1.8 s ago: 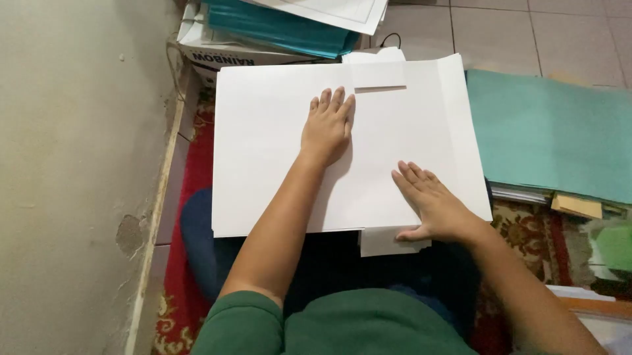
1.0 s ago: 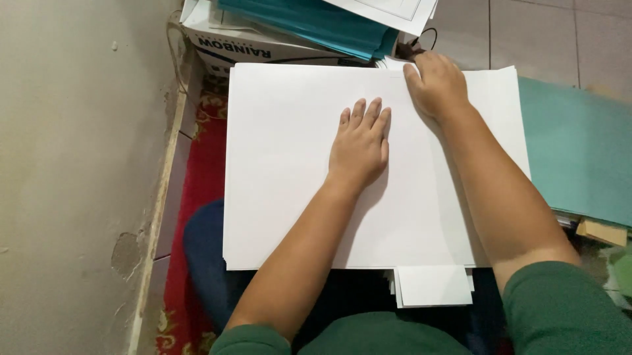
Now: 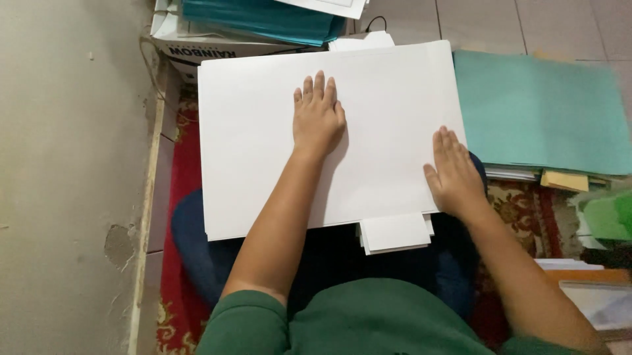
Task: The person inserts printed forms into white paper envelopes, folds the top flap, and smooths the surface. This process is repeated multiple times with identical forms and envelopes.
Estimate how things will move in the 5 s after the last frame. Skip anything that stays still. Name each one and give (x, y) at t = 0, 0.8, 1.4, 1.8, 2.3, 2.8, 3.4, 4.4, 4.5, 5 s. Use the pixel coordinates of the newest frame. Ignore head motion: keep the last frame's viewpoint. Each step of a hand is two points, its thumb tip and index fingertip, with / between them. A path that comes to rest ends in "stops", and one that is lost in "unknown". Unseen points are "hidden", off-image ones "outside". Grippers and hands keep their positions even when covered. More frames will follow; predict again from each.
printed form with letterhead: (326, 4) (326, 4) (326, 4) outside outside (317, 71) (398, 140) (390, 137) stops
left hand: (336, 105)/(331, 81) (334, 97)/(325, 73) (324, 99)/(323, 73) (322, 99)/(322, 76) (319, 97)/(322, 77) (320, 103)/(298, 80) (333, 136)/(322, 95) (337, 152)/(330, 111) stops
right hand: (425, 167)/(436, 135) (395, 83)/(411, 56) (366, 54)/(365, 44) (346, 22)/(352, 17) (349, 9)/(350, 12) (365, 156)/(375, 158) (460, 168)/(466, 139) (453, 168)/(462, 140) (452, 168)/(463, 139) (445, 157)/(455, 135)

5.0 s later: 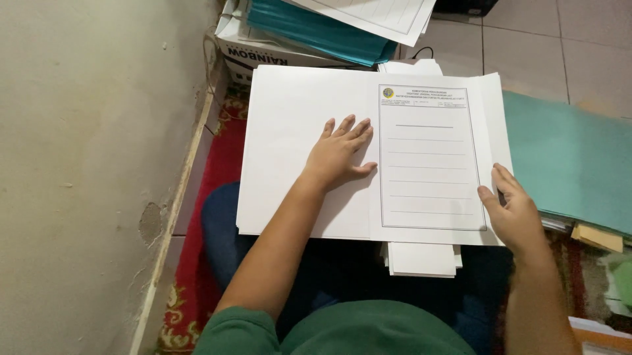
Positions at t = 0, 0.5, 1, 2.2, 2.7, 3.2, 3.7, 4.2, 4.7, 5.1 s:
white paper envelope folder with flaps: (375, 155) (378, 153) (313, 143) (310, 151) stops
printed form with letterhead: (430, 159) (436, 143) hidden hidden hidden hidden hidden hidden hidden hidden
left hand: (374, 167)/(372, 128) (364, 154)/(374, 129) (239, 107)/(278, 95) (378, 122)/(373, 100) (381, 124)/(373, 95) (383, 122)/(373, 97) (387, 127)/(372, 96) (387, 122)/(374, 94) (385, 125)/(372, 97) (387, 126)/(379, 100)
right hand: (482, 188)/(494, 168) (471, 162)/(446, 154) (369, 195)/(366, 167) (448, 184)/(476, 161) (457, 94)/(465, 71) (461, 188)/(472, 161) (457, 97)/(465, 78) (442, 207)/(449, 160) (407, 264)/(400, 194) (406, 192)/(396, 163)

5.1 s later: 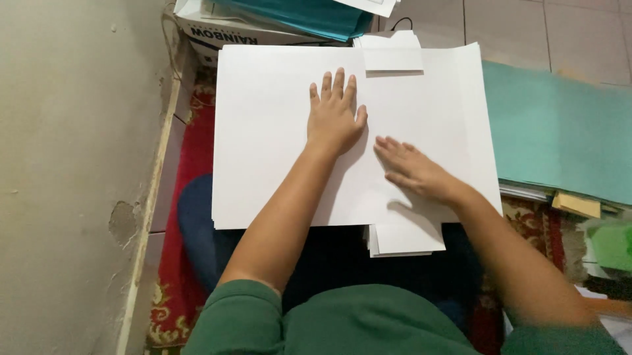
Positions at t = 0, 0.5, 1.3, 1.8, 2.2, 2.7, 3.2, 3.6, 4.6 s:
printed form with letterhead: (367, 4) (367, 4) (367, 4) (367, 4) (367, 4) outside outside (404, 136) (409, 140)
left hand: (362, 107)/(353, 79) (355, 106)/(349, 76) (349, 101)/(350, 76) (370, 150)/(363, 120) (367, 131)/(359, 105) outside/(364, 18) outside (342, 184)/(331, 195) (354, 173)/(350, 129)
right hand: (384, 175)/(373, 145) (373, 70)/(382, 39) (424, 67)/(449, 52) (433, 151)/(460, 130) (434, 153)/(460, 132) (430, 155)/(463, 128) (433, 153)/(464, 127) (499, 157)/(459, 146) (468, 194)/(481, 165)

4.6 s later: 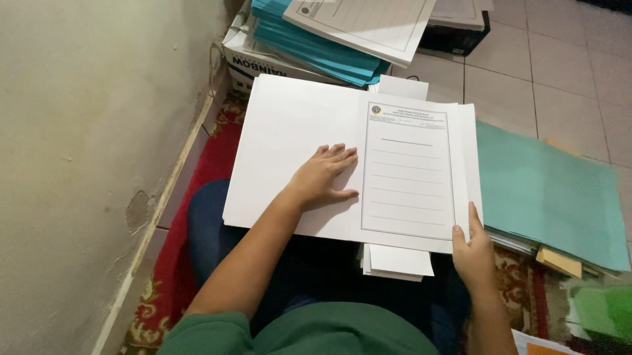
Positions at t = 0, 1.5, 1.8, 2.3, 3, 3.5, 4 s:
white paper envelope folder with flaps: (417, 173) (298, 156) stops
left hand: (358, 196)/(358, 157) (369, 148)/(374, 125) (365, 147)/(371, 128) stops
right hand: (458, 228)/(471, 204) (343, 207)/(354, 174) (386, 190)/(407, 166) (431, 179)/(454, 162) (433, 174)/(446, 154) (431, 129)/(444, 113) (410, 193)/(419, 158)

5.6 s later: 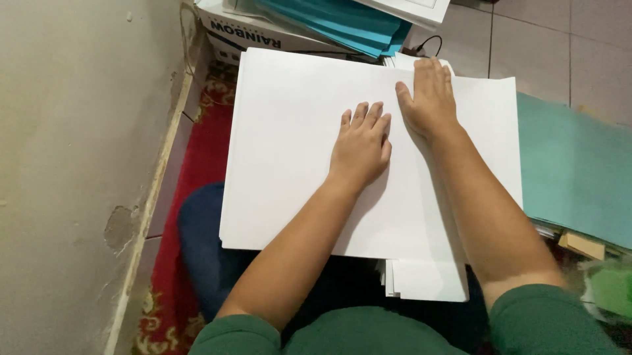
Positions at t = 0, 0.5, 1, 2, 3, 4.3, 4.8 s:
printed form with letterhead: (410, 6) (410, 6) (410, 6) (410, 6) (410, 6) (388, 12) (385, 3)
left hand: (385, 141)/(388, 115) (386, 139)/(388, 114) (391, 137)/(391, 114) (388, 133)/(386, 105) (368, 82)/(366, 51) (369, 78)/(369, 53) (368, 79)/(368, 57)
right hand: (400, 84)/(415, 62) (399, 62)/(409, 74) (462, 160)/(484, 136) (443, 187)/(461, 155) (414, 27)/outside (415, 25)/(425, 14) unknown

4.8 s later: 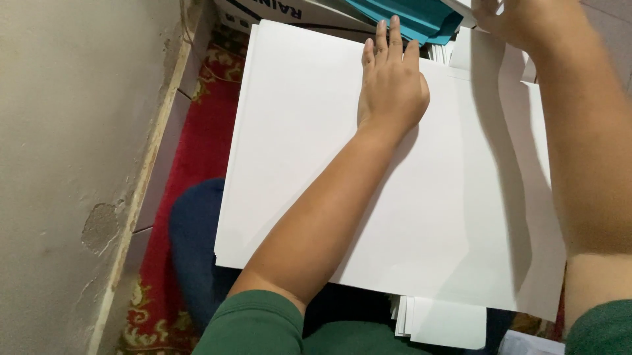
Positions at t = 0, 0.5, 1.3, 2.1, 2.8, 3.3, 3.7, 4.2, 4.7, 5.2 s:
white paper envelope folder with flaps: (476, 187) (476, 187) (476, 187) (481, 185) (490, 155) (339, 186) (326, 166) stops
white paper envelope folder with flaps: hidden hidden hidden hidden hidden (495, 196) (495, 196) (496, 199) (470, 188) (483, 194)
printed form with letterhead: outside outside outside (537, 273) (520, 210) hidden hidden hidden hidden hidden
left hand: (409, 74)/(413, 45) (439, 47)/(439, 20) (429, 193)/(447, 141) (411, 203)/(411, 148) (421, 174)/(412, 142) (308, 202)/(280, 95) (406, 138)/(415, 106) (428, 152)/(422, 115) stops

